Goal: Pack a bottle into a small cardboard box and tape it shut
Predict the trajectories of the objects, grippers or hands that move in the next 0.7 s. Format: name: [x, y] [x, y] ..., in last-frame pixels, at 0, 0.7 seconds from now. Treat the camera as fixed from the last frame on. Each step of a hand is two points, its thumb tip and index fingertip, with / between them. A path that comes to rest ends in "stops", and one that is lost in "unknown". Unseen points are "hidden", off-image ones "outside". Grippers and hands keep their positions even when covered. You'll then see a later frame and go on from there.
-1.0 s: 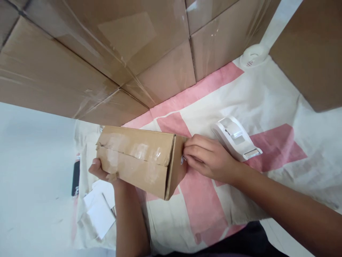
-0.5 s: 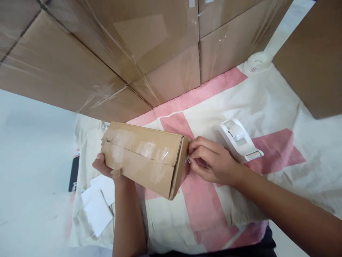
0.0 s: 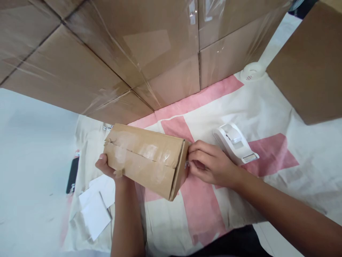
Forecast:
right hand: [191, 160]/[191, 165] [196, 171]/[198, 168]

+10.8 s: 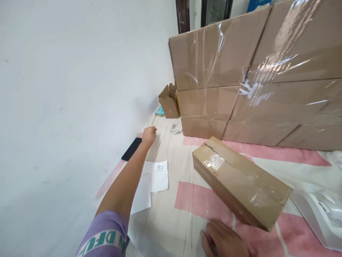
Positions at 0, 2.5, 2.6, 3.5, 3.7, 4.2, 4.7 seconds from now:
long cardboard box with notched flaps: [169, 101] [169, 101] [169, 101] [163, 98] [149, 92] [197, 166] [247, 198]
colorful printed pouch: [160, 111] [160, 111] [160, 111] [158, 107] [145, 105] [208, 226] outside
left hand: [159, 129]/[157, 129] [182, 190]/[174, 202] [156, 148]/[153, 158] [158, 104]/[159, 107] [143, 107]/[144, 111] outside outside/[226, 246]

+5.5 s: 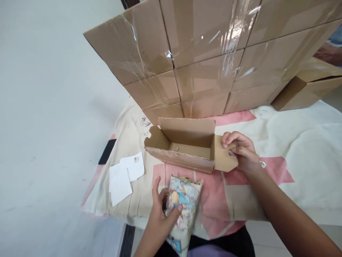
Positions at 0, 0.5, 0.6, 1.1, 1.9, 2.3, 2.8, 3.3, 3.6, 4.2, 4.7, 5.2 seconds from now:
long cardboard box with notched flaps: [184, 146] [188, 154] [190, 154] [190, 146] [183, 151] [185, 148] [184, 154] [185, 153] [187, 152] [174, 155] stops
colorful printed pouch: [183, 211] [132, 120] [190, 138] [178, 151] stops
left hand: [177, 201]/[157, 178] [160, 128]/[157, 113] [175, 142]/[183, 123] [140, 144]/[139, 136] [154, 158]/[149, 143] [161, 164]/[167, 149] [172, 170]/[175, 149] [177, 173]/[180, 151] [187, 170]/[181, 147] [264, 166]/[254, 137] [273, 170]/[263, 141] [273, 173]/[262, 140]
right hand: [232, 151]/[229, 145] [227, 155]/[226, 150] [228, 153]/[227, 149] [246, 159]/[234, 146] [209, 163]/[209, 141] [210, 159]/[211, 139] [264, 134]/[259, 131] [271, 144]/[260, 158] [261, 152]/[255, 162] [254, 156]/[259, 162] [263, 158]/[269, 165] [264, 172]/[269, 179]

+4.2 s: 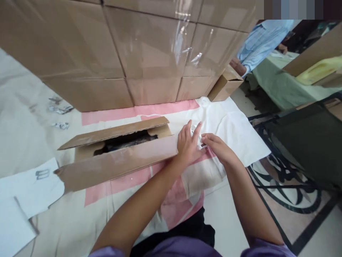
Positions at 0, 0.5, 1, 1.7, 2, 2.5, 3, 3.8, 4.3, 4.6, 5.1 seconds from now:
left hand: [206, 145]/[200, 123] [211, 147]/[206, 125] [211, 150]/[205, 125] [208, 145]/[205, 126] [210, 147]/[205, 126] [208, 143]/[202, 124] [208, 143]/[202, 123] [209, 145]/[207, 126] [210, 147]/[210, 129] [208, 147]/[207, 127] [209, 144]/[201, 125]
right hand: [201, 139]/[203, 143] [206, 139]/[209, 144] [206, 150]/[209, 155] [204, 148]/[209, 157] [205, 148]/[208, 157] [208, 149]/[205, 154] [210, 151]/[216, 158] [215, 152]/[218, 158] [209, 146]/[204, 151] [205, 149]/[203, 152] [207, 150]/[205, 155]

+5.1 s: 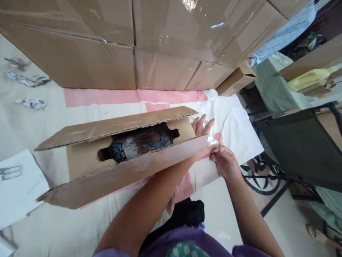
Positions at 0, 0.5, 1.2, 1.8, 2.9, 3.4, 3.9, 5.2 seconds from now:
long cardboard box with notched flaps: [128, 153] [128, 153] [128, 153] [128, 153] [128, 153] [128, 153] [128, 153] [147, 137]
strip of clear tape: [212, 141] [212, 141] [213, 141] [213, 143] [218, 145] hidden hidden [172, 117]
left hand: [218, 141]/[213, 120] [217, 139]/[213, 120] [216, 138]/[213, 120] [215, 140]/[212, 120] [225, 147]/[224, 135] [239, 150]/[234, 154] [260, 119]/[251, 132] [169, 122]/[174, 84]
right hand: [219, 148]/[214, 151] [214, 148]/[213, 154] [213, 146]/[212, 155] [212, 147]/[213, 155] [222, 149]/[216, 153] [225, 148]/[220, 149] [201, 157]/[222, 129] [185, 133]/[175, 125]

